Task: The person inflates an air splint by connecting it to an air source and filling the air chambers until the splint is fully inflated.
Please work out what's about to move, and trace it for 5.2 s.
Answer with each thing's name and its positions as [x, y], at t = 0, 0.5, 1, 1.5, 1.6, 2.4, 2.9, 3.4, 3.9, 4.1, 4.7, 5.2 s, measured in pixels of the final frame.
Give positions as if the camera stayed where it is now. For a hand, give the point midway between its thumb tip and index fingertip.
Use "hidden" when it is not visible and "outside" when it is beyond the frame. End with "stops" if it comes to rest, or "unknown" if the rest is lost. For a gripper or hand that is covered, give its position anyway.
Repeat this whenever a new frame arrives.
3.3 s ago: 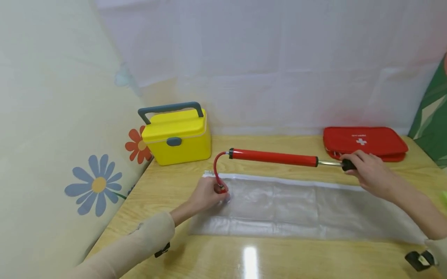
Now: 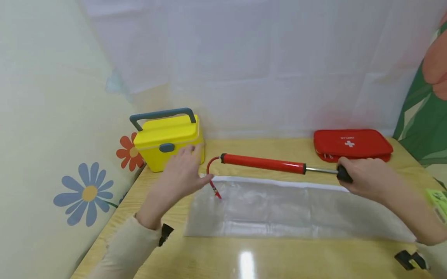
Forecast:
red hand air pump: [269, 164] [241, 185] [243, 194] [247, 193] [246, 193] [232, 198] [240, 197] [241, 196] [237, 197] [244, 196] [239, 191] [238, 190]
left hand: [205, 163] [233, 187] [236, 194] [242, 194] [243, 194] [227, 199] [236, 197] [234, 198] [233, 199] [239, 197] [229, 195] [233, 192]
right hand: [323, 176] [310, 180] [305, 186] [281, 188] [278, 188] [291, 193] [277, 193] [277, 193] [297, 194] [289, 193] [291, 184] [295, 183]

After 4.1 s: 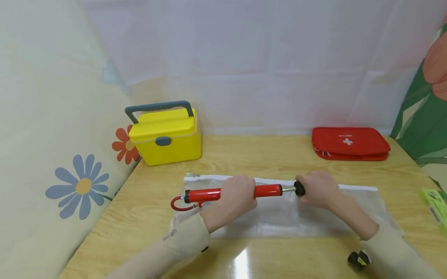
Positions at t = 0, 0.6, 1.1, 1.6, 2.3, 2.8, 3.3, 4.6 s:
red hand air pump: [241, 192] [236, 187] [236, 186] [245, 188] [238, 183] [243, 185] [247, 187] [242, 186]
left hand: [237, 194] [226, 191] [231, 188] [243, 190] [218, 186] [227, 187] [231, 188] [226, 189]
right hand: [286, 190] [288, 181] [293, 180] [271, 186] [307, 179] [297, 181] [272, 182] [294, 181]

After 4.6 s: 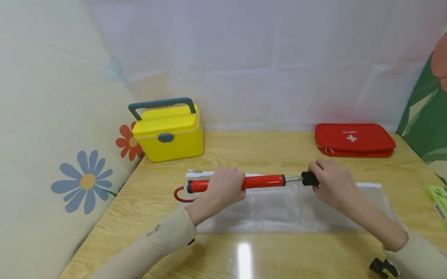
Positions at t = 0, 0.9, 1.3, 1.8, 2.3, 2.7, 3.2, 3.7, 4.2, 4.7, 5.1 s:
red hand air pump: [244, 183] [237, 178] [242, 182] [251, 186] [238, 183] [242, 192] [254, 197] [241, 194] [254, 198] [237, 189] [250, 194]
left hand: [227, 186] [219, 182] [224, 185] [238, 187] [221, 187] [227, 193] [239, 199] [225, 197] [241, 200] [219, 192] [234, 197]
right hand: [295, 178] [288, 171] [290, 180] [275, 183] [304, 179] [291, 191] [280, 198] [297, 194] [277, 198] [304, 189] [295, 196]

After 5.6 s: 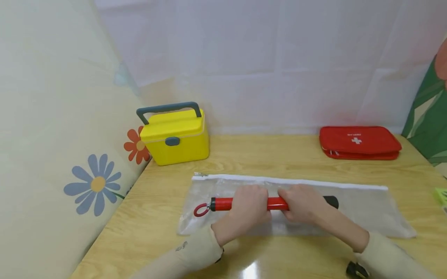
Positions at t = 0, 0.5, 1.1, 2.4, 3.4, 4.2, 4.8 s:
red hand air pump: [265, 204] [244, 193] [248, 198] [243, 193] [236, 187] [250, 194] [233, 186]
left hand: [247, 206] [226, 195] [234, 201] [228, 195] [220, 195] [235, 197] [217, 192]
right hand: [268, 205] [305, 190] [290, 196] [303, 188] unknown

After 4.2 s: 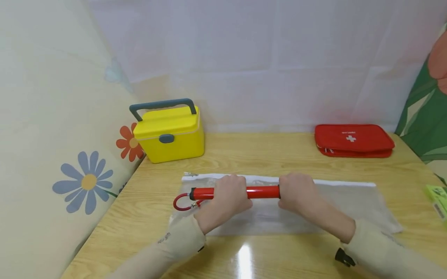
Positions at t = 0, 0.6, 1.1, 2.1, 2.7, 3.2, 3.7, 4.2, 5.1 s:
red hand air pump: [245, 192] [228, 184] [234, 185] [247, 203] [238, 181] [246, 190] [241, 186] [241, 188] [235, 187]
left hand: [229, 195] [212, 190] [220, 190] [236, 213] [217, 186] [229, 192] [221, 192] [225, 191] [219, 191]
right hand: [269, 194] [302, 177] [284, 184] [259, 200] [293, 183] [285, 192] [293, 185] [289, 186] [302, 183]

